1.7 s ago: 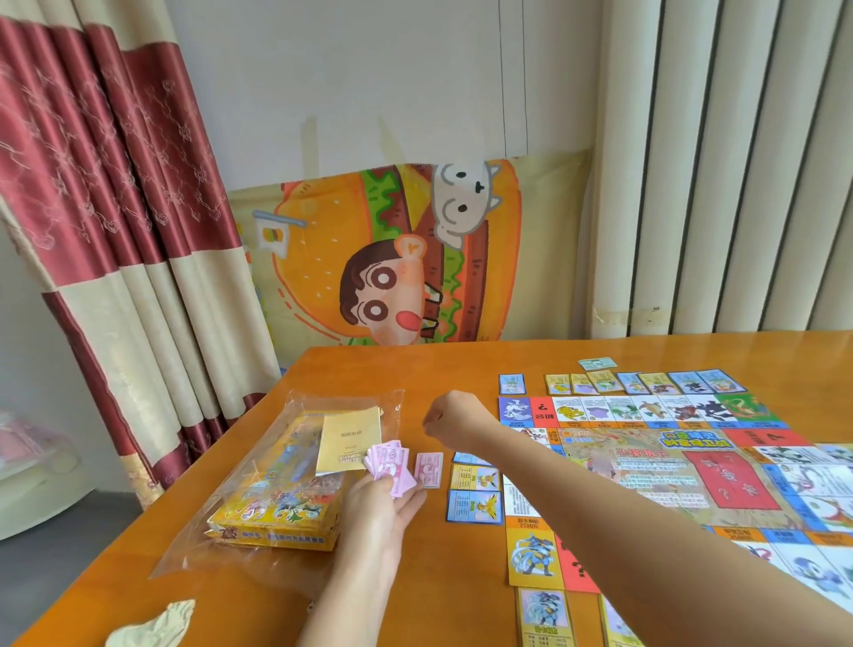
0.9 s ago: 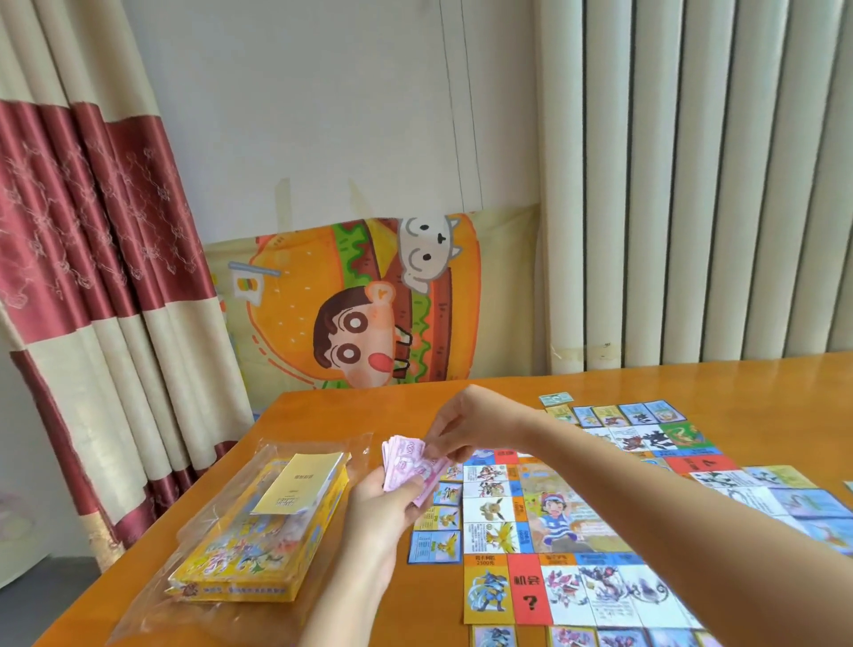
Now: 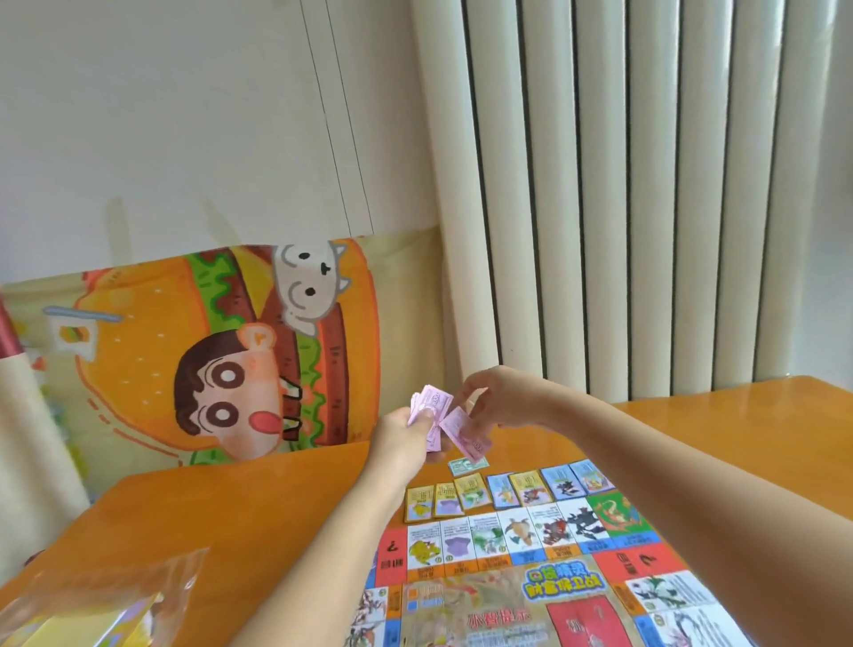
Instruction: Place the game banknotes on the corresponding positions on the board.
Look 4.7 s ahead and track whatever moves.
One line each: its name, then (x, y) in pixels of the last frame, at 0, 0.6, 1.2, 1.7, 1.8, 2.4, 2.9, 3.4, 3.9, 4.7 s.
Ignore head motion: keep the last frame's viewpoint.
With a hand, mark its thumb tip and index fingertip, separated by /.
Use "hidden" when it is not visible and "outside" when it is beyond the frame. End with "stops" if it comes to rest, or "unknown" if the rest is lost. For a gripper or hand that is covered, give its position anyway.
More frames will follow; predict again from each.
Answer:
stack of pink banknotes: (429, 411) (415, 445) (403, 447) (404, 450) (404, 450) (410, 451) (468, 429) (834, 592) outside (790, 588)
pink banknote: (465, 432) (466, 442) (467, 465) stops
pink banknote: hidden hidden hidden hidden hidden hidden (502, 448) outside outside outside
left hand: (421, 412)/(437, 418) (410, 456)/(414, 449) (398, 455)/(402, 448) (400, 458)/(405, 453) (400, 459)/(406, 452) (409, 462)/(420, 450) (493, 452)/(486, 442) outside outside (786, 607)/(810, 597)
right hand: (467, 435)/(454, 411) (465, 433)/(485, 437) (465, 457)/(482, 458) (467, 446)/(481, 444) (465, 445)/(485, 438) (472, 436)/(485, 423) (492, 436)/(479, 415) outside outside outside

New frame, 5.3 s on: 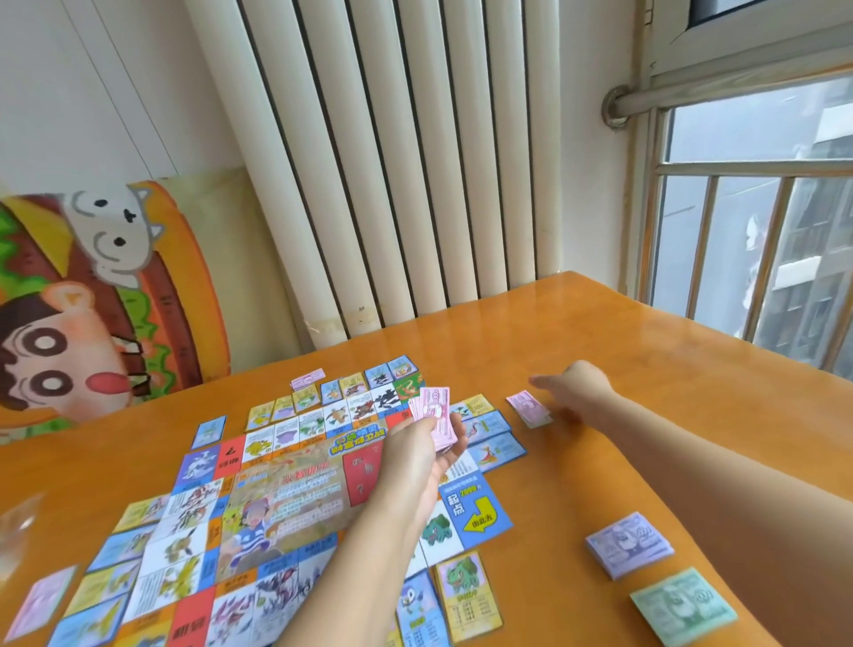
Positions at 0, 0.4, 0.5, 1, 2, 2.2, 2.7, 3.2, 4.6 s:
stack of pink banknotes: (435, 414) (396, 447) (379, 485) outside outside outside outside stops
left hand: (435, 424)/(445, 417) (407, 462)/(408, 457) (387, 509)/(383, 502) outside outside outside/(685, 646) outside outside outside
right hand: (533, 382)/(564, 393) (472, 408)/(482, 426) (442, 443)/(441, 470) outside outside outside outside outside outside

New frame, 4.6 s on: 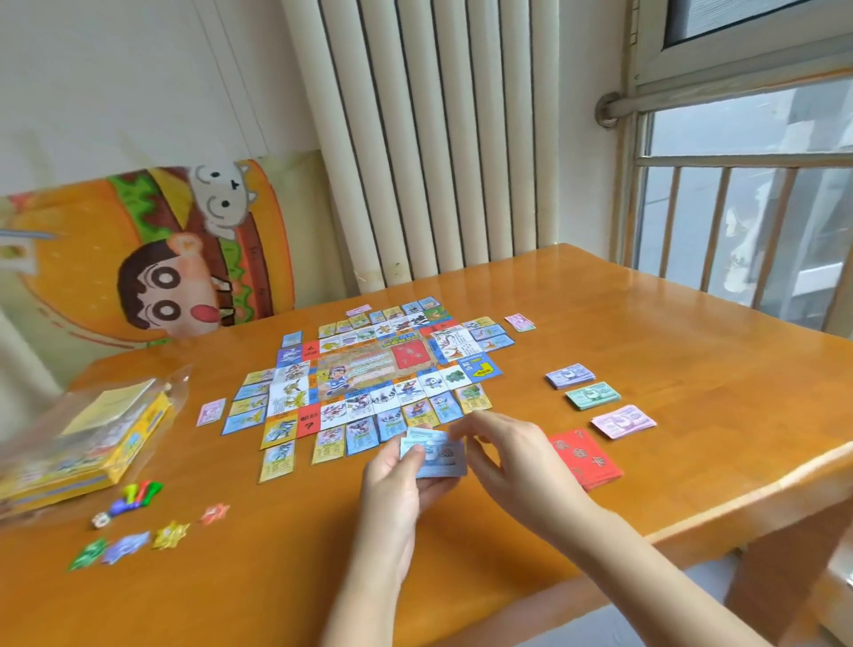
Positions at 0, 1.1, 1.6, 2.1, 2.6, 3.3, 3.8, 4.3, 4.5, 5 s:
stack of blue banknotes: (435, 454) (336, 456) (347, 453) (312, 433) (214, 377) (170, 416) (166, 423) (168, 423) (159, 406) (240, 340)
blue banknote: hidden hidden hidden hidden (231, 390) (202, 400) (206, 409) stops
left hand: (423, 445)/(438, 425) (336, 452)/(339, 455) (348, 447)/(347, 454) (316, 426)/(317, 421) (233, 383)/(237, 376) (172, 412)/(185, 406) (170, 420)/(182, 413) (169, 420)/(184, 412) (171, 400)/(178, 395) (264, 337)/(248, 347)
right hand: (468, 440)/(448, 440) (399, 457)/(422, 457) (396, 477)/(389, 442) (319, 418)/(289, 393) (234, 371)/(208, 352) (200, 411)/(211, 397) (196, 408)/(214, 395) (205, 410)/(218, 396) (185, 368)/(186, 377) (247, 313)/(245, 317)

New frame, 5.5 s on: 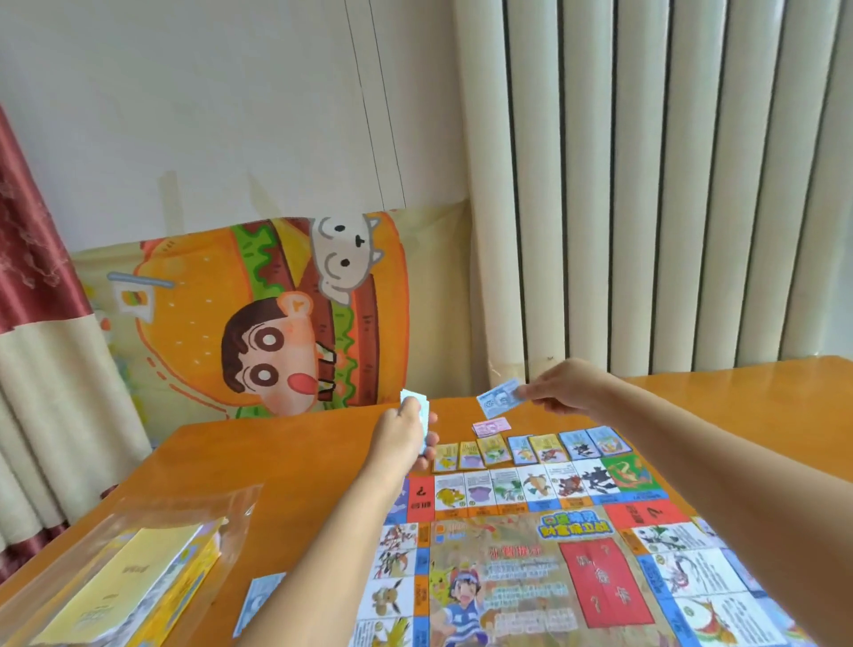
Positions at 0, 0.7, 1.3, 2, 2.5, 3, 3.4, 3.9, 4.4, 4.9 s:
stack of blue banknotes: (416, 415) (425, 415) (429, 426) (555, 451) (716, 542) (769, 542) (769, 548) (773, 560) outside outside
blue banknote: (501, 398) (490, 415) (491, 425) stops
blue banknote: hidden hidden hidden (579, 487) (785, 565) outside (832, 544) (839, 558) stops
left hand: (411, 406)/(435, 422) (423, 409)/(441, 412) (427, 425)/(445, 423) (584, 476)/(588, 469) (733, 564)/(733, 561) (754, 537)/(783, 550) (764, 557)/(783, 556) (784, 575)/(756, 550) outside outside
right hand: (514, 395)/(527, 404) (498, 415)/(526, 417) (507, 405)/(534, 409) (596, 477)/(586, 452) (841, 565)/(821, 554) outside outside outside outside outside

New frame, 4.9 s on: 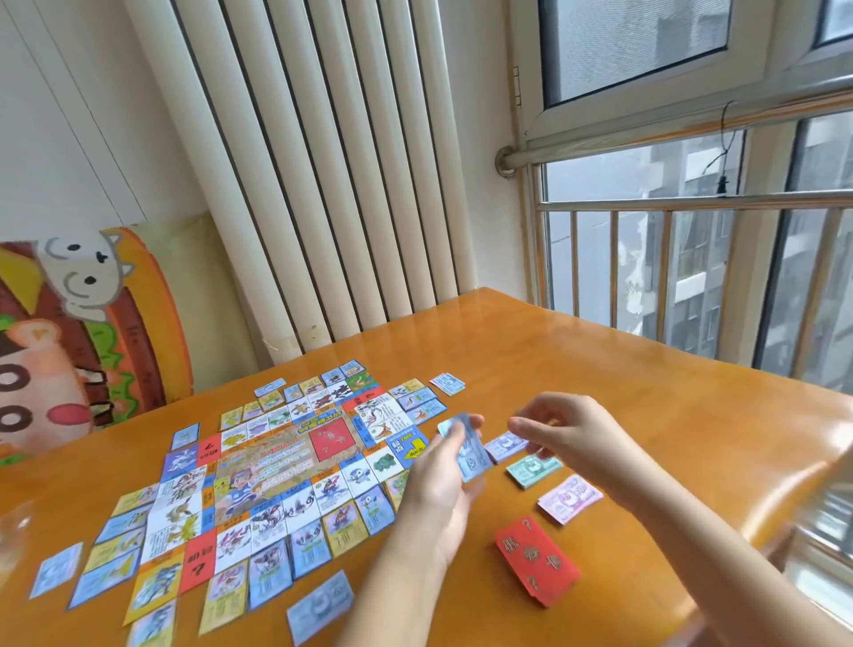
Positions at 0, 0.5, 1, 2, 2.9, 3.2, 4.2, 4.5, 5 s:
stack of blue banknotes: (465, 447) (553, 480) (616, 529) (617, 540) (617, 540) (617, 540) hidden hidden hidden
deck of red cards: (536, 560) (536, 560) (536, 560) (443, 608) (380, 502) (333, 500) (325, 414) (334, 437) (332, 436)
left hand: (463, 425)/(487, 425) (534, 478)/(552, 460) (553, 521)/(516, 476) outside/(451, 585) (360, 528)/(378, 535) (311, 515)/(331, 520) (276, 447)/(280, 423) (276, 476)/(277, 441) (278, 477)/(278, 446)
right hand: (507, 423)/(511, 427) (551, 482)/(549, 479) (628, 519)/(622, 500) outside/(445, 608) (401, 506)/(379, 491) (337, 509)/(306, 447) (331, 431)/(309, 413) (340, 449)/(320, 433) (334, 450)/(320, 437)

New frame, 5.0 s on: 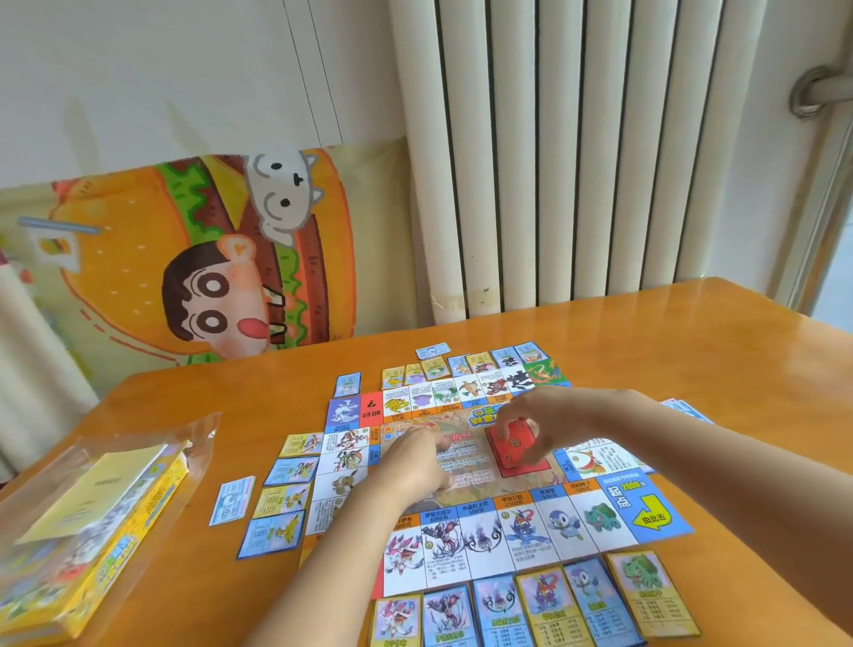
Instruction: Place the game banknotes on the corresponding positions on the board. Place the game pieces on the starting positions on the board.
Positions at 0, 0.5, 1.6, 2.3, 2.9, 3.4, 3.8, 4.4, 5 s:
yellow game pawn: outside outside hidden outside (139, 567) (509, 512) (605, 483) hidden hidden
red game pawn: outside outside hidden outside (369, 578) (524, 518) (631, 477) (642, 474) hidden
left hand: (449, 479)/(448, 435) (439, 453)/(439, 423) outside/(89, 612) outside (139, 573)/(150, 557) (508, 510)/(503, 496) (594, 486)/(593, 481) (604, 486)/(606, 483) (415, 515)/(381, 541)
right hand: (520, 467)/(500, 441) (508, 423)/(477, 420) outside/(99, 645) outside (188, 603)/(184, 581) (586, 463)/(582, 449) (646, 482)/(635, 467) (650, 490)/(631, 464) (479, 508)/(496, 497)

